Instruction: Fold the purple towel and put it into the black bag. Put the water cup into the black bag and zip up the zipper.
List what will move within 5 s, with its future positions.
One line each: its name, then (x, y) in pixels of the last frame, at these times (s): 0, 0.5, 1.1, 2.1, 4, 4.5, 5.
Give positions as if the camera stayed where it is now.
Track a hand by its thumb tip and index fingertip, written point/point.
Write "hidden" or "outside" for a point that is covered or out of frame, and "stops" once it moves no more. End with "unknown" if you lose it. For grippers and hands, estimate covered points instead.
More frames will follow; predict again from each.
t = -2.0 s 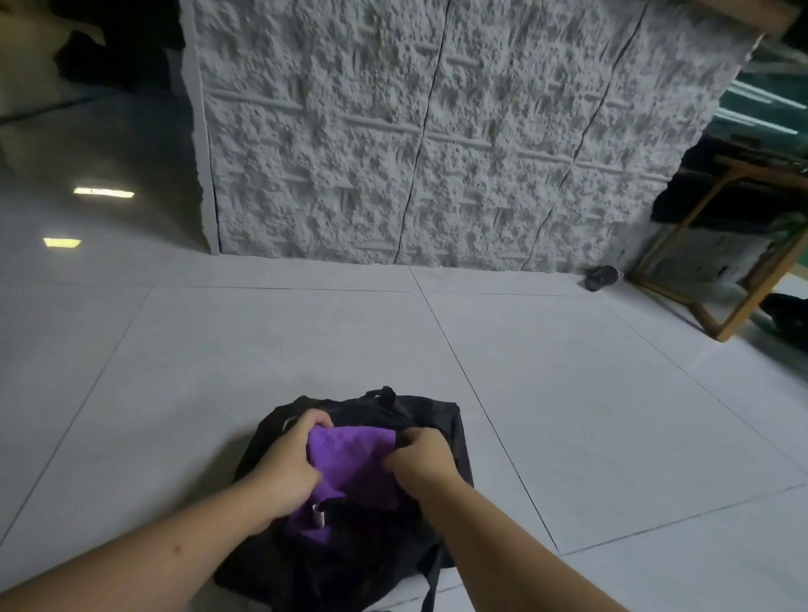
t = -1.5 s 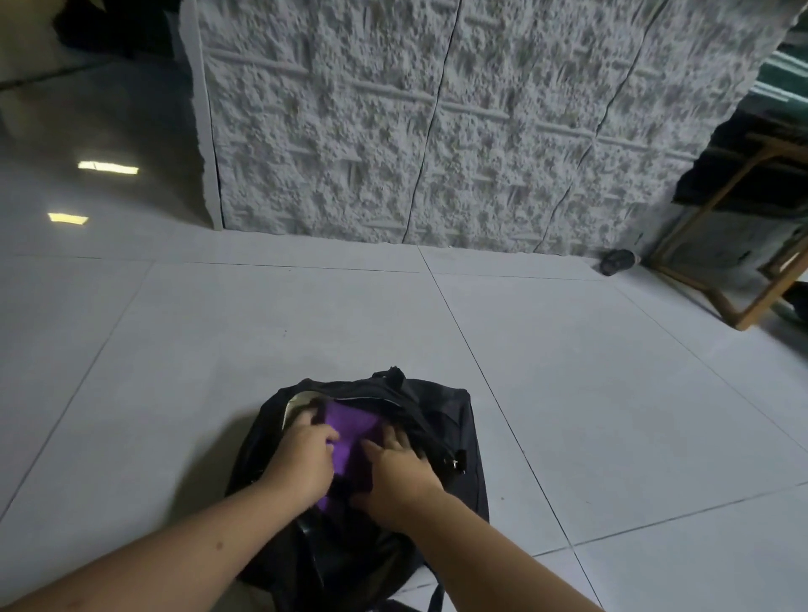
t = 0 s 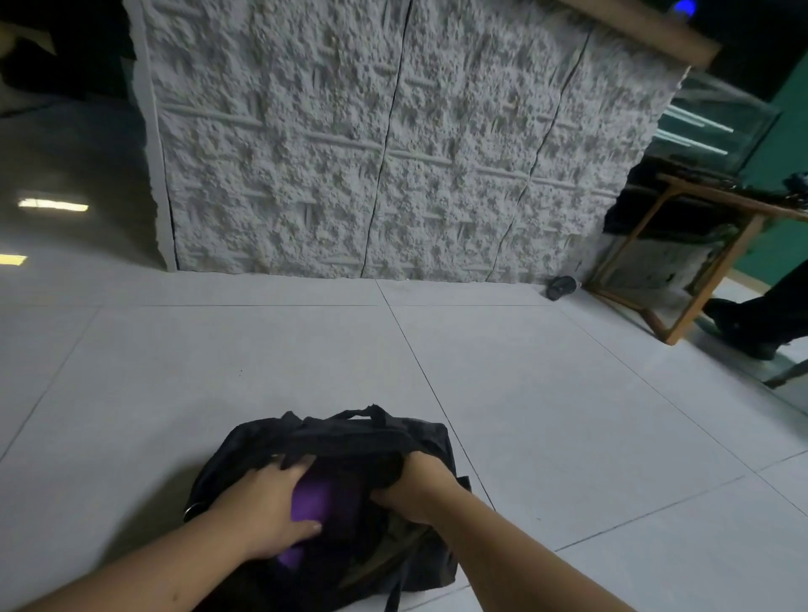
purple towel: (311, 505) (386, 420) (402, 349) (457, 289) hidden hidden (510, 306)
black duffel bag: (328, 511) (388, 450) (397, 378) (441, 341) hidden hidden (485, 322)
water bottle with grey and pink lid: (561, 288) (561, 288) (561, 288) (561, 288) (563, 283) (564, 285) (541, 268)
left hand: (324, 528)/(313, 444) (386, 455)/(377, 383) (398, 396)/(389, 343) (438, 339)/(438, 286) unknown
right hand: (375, 494)/(389, 478) (416, 432)/(427, 403) (431, 374)/(433, 364) (456, 333)/(463, 320) (541, 293)/(550, 288) (552, 292)/(553, 293) (547, 273)/(550, 269)

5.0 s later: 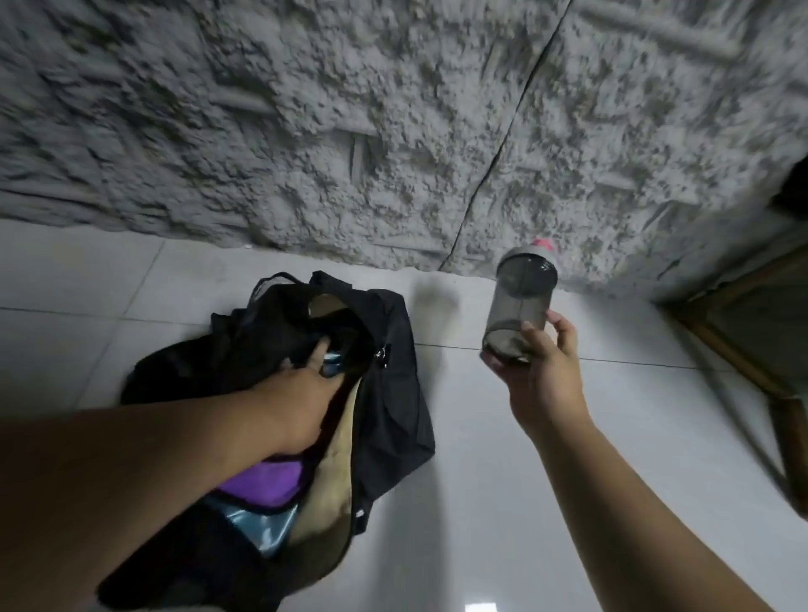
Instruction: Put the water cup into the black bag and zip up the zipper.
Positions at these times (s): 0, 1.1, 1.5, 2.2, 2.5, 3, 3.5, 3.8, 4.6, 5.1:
black duffel bag: (284, 435) outside outside outside outside outside outside outside (1, 592) outside
left hand: (311, 413)/(358, 361) outside outside outside outside outside outside outside outside outside
right hand: (522, 327)/(539, 314) outside unknown

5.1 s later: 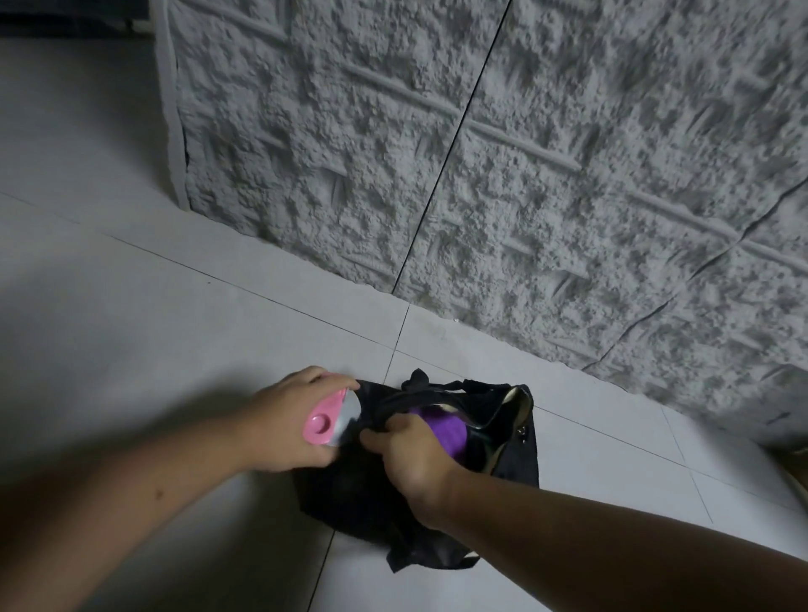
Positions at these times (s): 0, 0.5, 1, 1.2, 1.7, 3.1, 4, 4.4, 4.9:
black duffel bag: (414, 473) (400, 476) (386, 475) (396, 478) (393, 474) (394, 491) (394, 491) (396, 482) (399, 475)
water bottle with grey and pink lid: (328, 419) (320, 415) (283, 428) stops
left hand: (332, 456)/(356, 385) (322, 449)/(348, 385) (367, 444)/(391, 371) (432, 426)/(430, 420) (438, 481)/(463, 438) (495, 455)/(473, 468) (471, 464)/(469, 464) (429, 447)/(439, 463) (409, 431)/(414, 432)
right hand: (359, 439)/(362, 446) (346, 455)/(345, 446) (487, 425)/(474, 435) (491, 440)/(499, 455) (488, 454)/(488, 461) (498, 483)/(497, 488) (502, 481)/(496, 485) (504, 465)/(501, 471) (531, 461)/(532, 467)

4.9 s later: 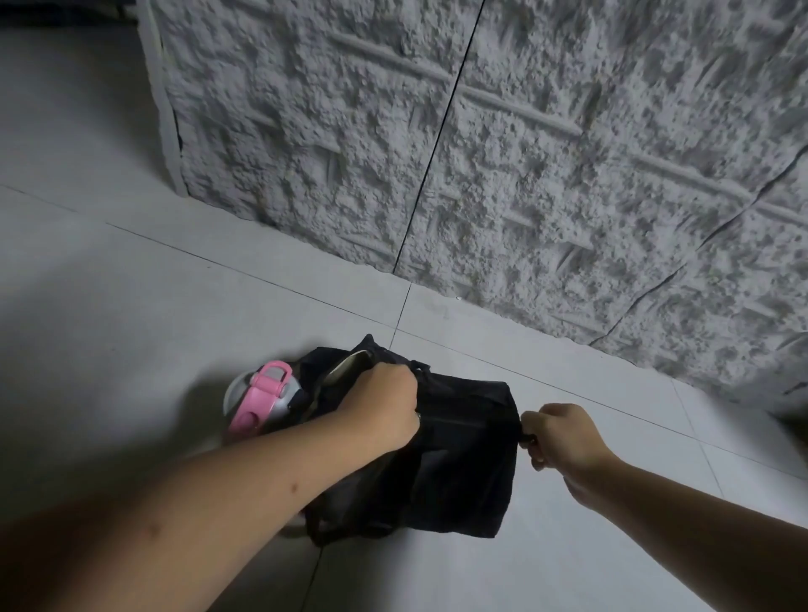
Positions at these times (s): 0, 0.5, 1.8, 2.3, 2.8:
left hand: (405, 404)/(411, 405) (369, 393)/(367, 402) (330, 383)/(337, 381) (310, 356)/(308, 357) (287, 343)/(294, 346)
right hand: (529, 432)/(530, 438) (543, 432)/(546, 438) (408, 415)/(401, 403) (429, 412)/(439, 417) (416, 418)/(428, 424)

